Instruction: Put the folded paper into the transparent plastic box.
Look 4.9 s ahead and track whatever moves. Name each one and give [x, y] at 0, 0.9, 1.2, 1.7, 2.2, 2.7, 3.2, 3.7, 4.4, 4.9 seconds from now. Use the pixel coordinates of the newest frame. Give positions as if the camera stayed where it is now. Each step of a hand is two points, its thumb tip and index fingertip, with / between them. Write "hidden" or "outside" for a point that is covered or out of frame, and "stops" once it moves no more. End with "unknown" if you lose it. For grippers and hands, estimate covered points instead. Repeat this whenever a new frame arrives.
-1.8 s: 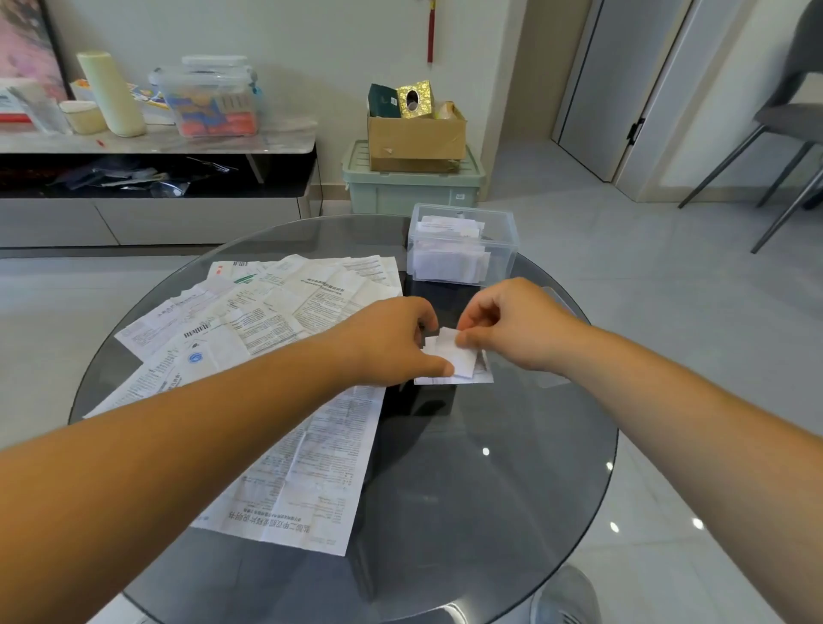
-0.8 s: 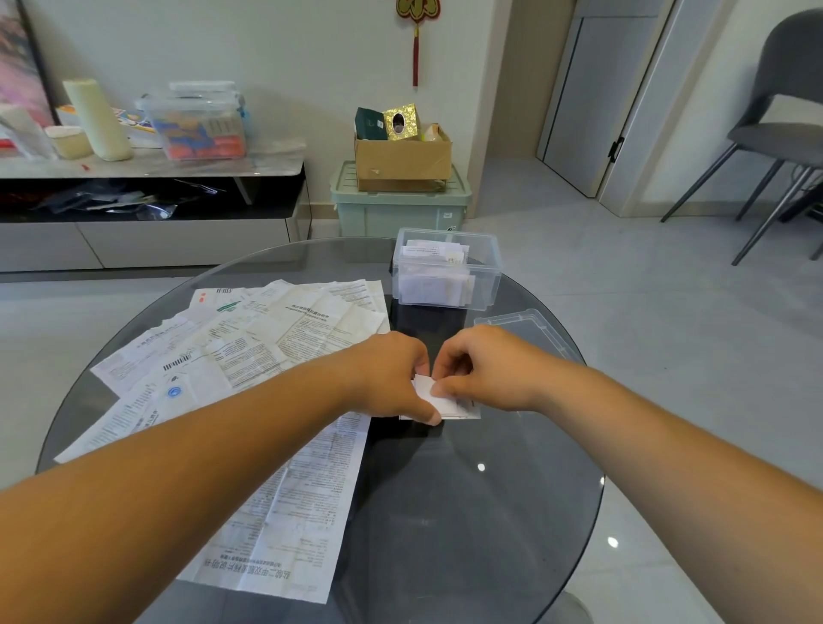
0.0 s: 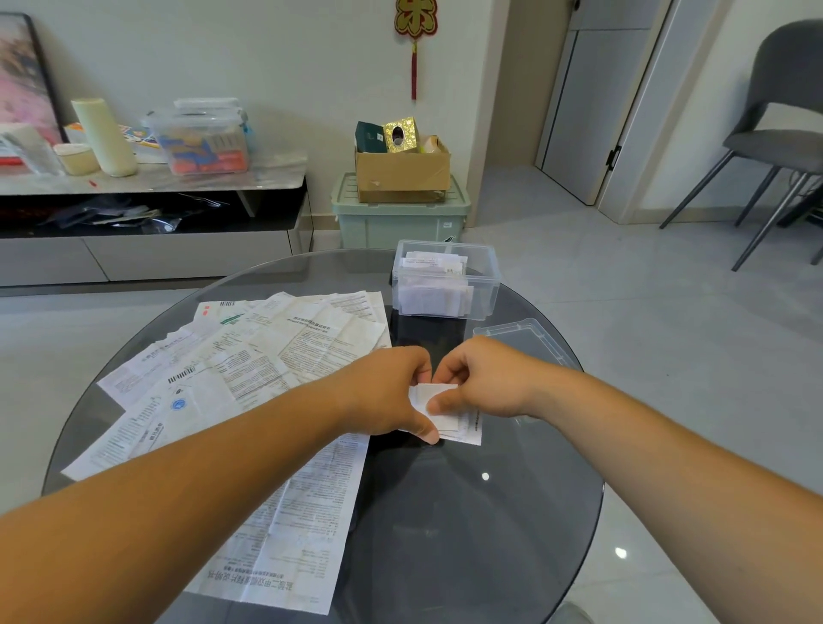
small folded white paper bundle: [445, 413] [457, 227] [454, 232] [454, 234] [454, 234] [449, 243] [439, 259] [435, 270] hidden hidden
left hand: [444, 431]/[431, 387] [448, 300]/[442, 244] [452, 302]/[435, 252] [452, 301]/[432, 271] [453, 304]/[436, 264] [452, 299]/[433, 283] [451, 298]/[446, 264] [446, 299]/[436, 244] [446, 298]/[437, 251] [438, 297]/[428, 253]
right hand: [428, 405]/[432, 399] [455, 221]/[457, 227] [452, 225]/[454, 228] [453, 226]/[454, 230] [452, 228]/[454, 231] [448, 240]/[449, 241] [429, 255]/[434, 256] [448, 261]/[424, 273] [421, 233]/[406, 252] [440, 222]/[423, 246]

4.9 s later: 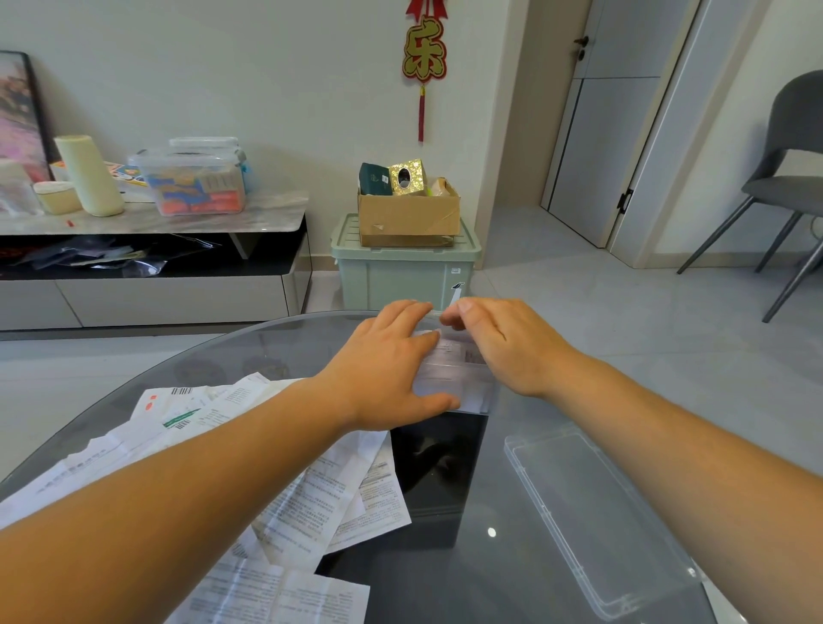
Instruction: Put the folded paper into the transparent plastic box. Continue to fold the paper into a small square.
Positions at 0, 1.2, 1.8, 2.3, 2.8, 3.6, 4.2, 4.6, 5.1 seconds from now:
long printed paper leaflet: [289, 600] outside outside outside [370, 617] [384, 573] [392, 579] [385, 579] [388, 590]
left hand: [459, 396]/[444, 330] outside outside outside outside outside/[289, 534] outside outside/[362, 548] [384, 618]/[377, 536]
right hand: [462, 298]/[438, 323] outside outside outside outside outside/[440, 501] outside outside outside/[409, 619]

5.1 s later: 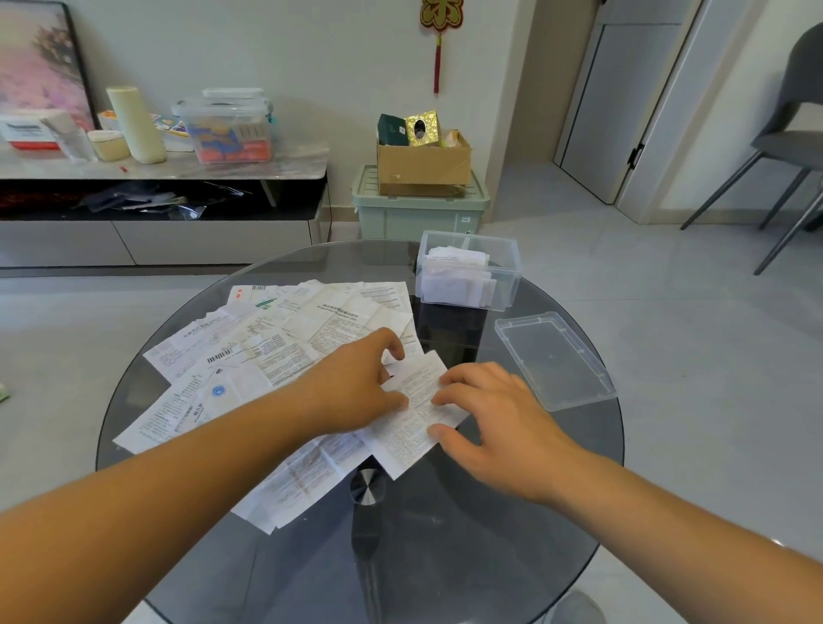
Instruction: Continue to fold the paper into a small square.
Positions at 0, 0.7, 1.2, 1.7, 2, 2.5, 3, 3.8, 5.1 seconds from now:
long printed paper leaflet: [411, 412] [420, 412] [429, 413] [427, 415] [428, 416] [429, 413] [430, 423] [442, 398] [440, 421]
left hand: [413, 395]/[409, 356] [406, 374]/[397, 421] [429, 423]/[386, 406] [416, 423]/[401, 400] [400, 419]/[403, 398] [430, 429]/[415, 392] [426, 432]/[423, 400] [433, 395]/[442, 381] [449, 458]/[445, 410]
right hand: [429, 423]/[428, 398] [435, 428]/[438, 435] [438, 409]/[440, 376] [447, 418]/[445, 382] [456, 418]/[448, 379] [429, 397]/[431, 368] [426, 416]/[432, 382] [451, 390]/[449, 392] [440, 410]/[442, 402]

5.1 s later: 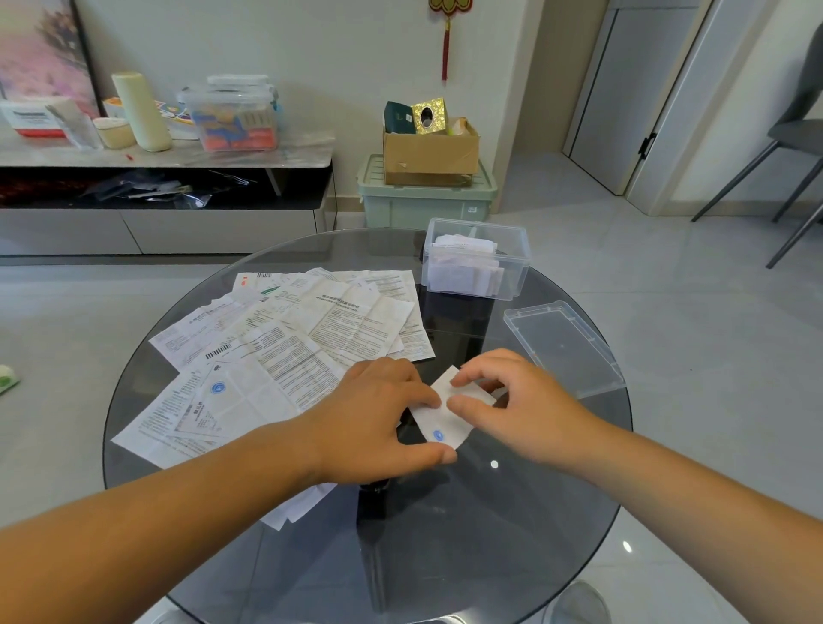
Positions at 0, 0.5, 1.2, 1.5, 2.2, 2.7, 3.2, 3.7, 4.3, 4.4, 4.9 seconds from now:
long printed paper leaflet: [446, 409] [448, 420] [461, 412] [461, 414] [463, 415] [472, 379] [468, 365] [461, 364] stops
printed leaflet with blue logo: [253, 414] [253, 414] [253, 414] [253, 414] [253, 414] [253, 414] [253, 414] [294, 430] [274, 436] [276, 437] [337, 434]
left hand: [455, 446]/[451, 398] [435, 435]/[436, 431] [458, 408]/[451, 377] [451, 409]/[453, 376] [442, 409]/[455, 372] [446, 382]/[442, 336] [387, 386]/[387, 355] [310, 381]/[307, 356] [303, 447]/[303, 415] [305, 443]/[305, 412] [328, 562]/[350, 417]
right hand: [447, 398]/[448, 390] [438, 465]/[439, 418] [454, 420]/[462, 391] [463, 430]/[463, 387] [476, 417]/[469, 383] [468, 418]/[462, 400] [455, 398]/[458, 391] [426, 362]/[425, 363] [333, 416]/[342, 393] [337, 423]/[343, 405] [402, 395]/[396, 413]

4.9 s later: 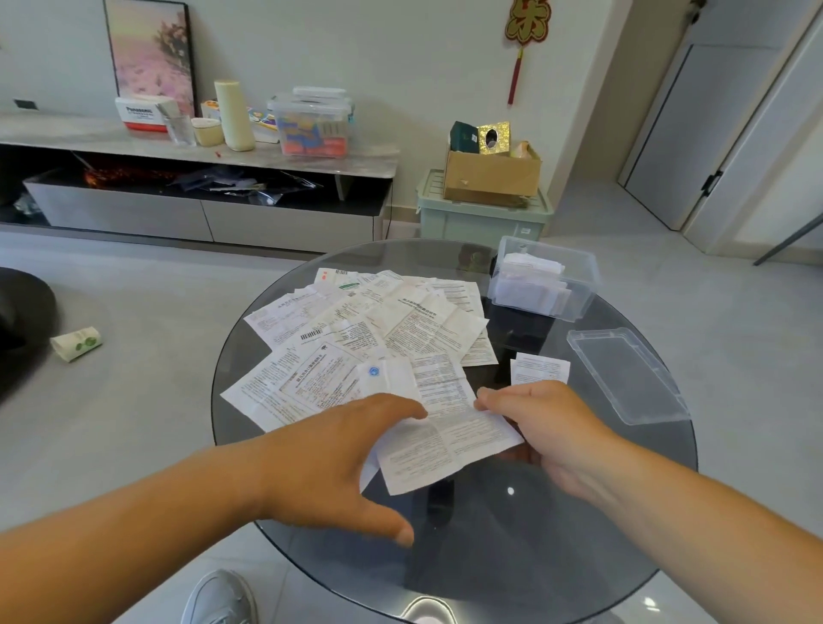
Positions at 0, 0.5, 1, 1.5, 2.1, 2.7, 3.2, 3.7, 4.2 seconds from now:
printed leaflet with blue logo: [431, 418] [446, 405] [436, 398] [436, 400] [453, 398] [465, 389] [465, 396] [467, 401] [469, 425]
left hand: [415, 530]/[434, 406] [411, 399]/[401, 414] [423, 397]/[412, 356] [429, 412]/[423, 366] [422, 371]/[419, 395] [433, 358]/[427, 365] [458, 450]/[461, 421] [458, 440]/[453, 427] [473, 437]/[471, 407]
right hand: [476, 395]/[469, 411] [514, 370]/[469, 392] [448, 415]/[448, 393] [444, 428]/[436, 412] [457, 441]/[448, 391] [466, 400]/[473, 370] [471, 411]/[469, 414] [482, 429]/[468, 416] [478, 459]/[463, 428]

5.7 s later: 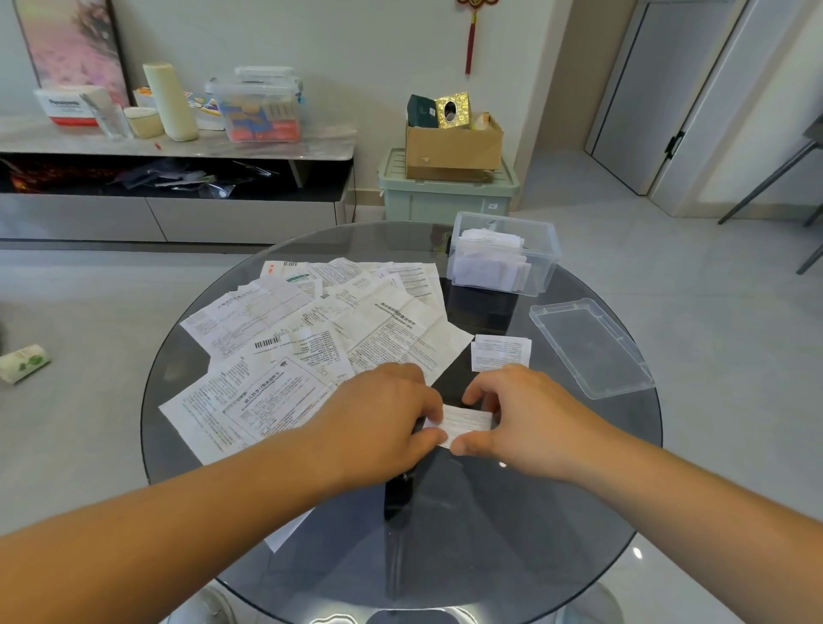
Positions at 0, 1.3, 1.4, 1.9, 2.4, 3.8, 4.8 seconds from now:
printed leaflet with blue logo: [458, 427] [498, 348] [498, 353] [497, 356] [494, 356] [497, 354] [502, 346]
left hand: [449, 420]/[445, 412] [491, 349]/[481, 333] [489, 351]/[479, 335] [496, 353]/[487, 355] [486, 359]/[487, 353] [492, 378]/[476, 348] [496, 363]/[488, 333]
right hand: [445, 446]/[461, 405] [505, 343]/[500, 334] [505, 346]/[499, 337] [524, 373]/[512, 374] [534, 373]/[498, 346] [497, 365]/[489, 338] [496, 361]/[497, 324]

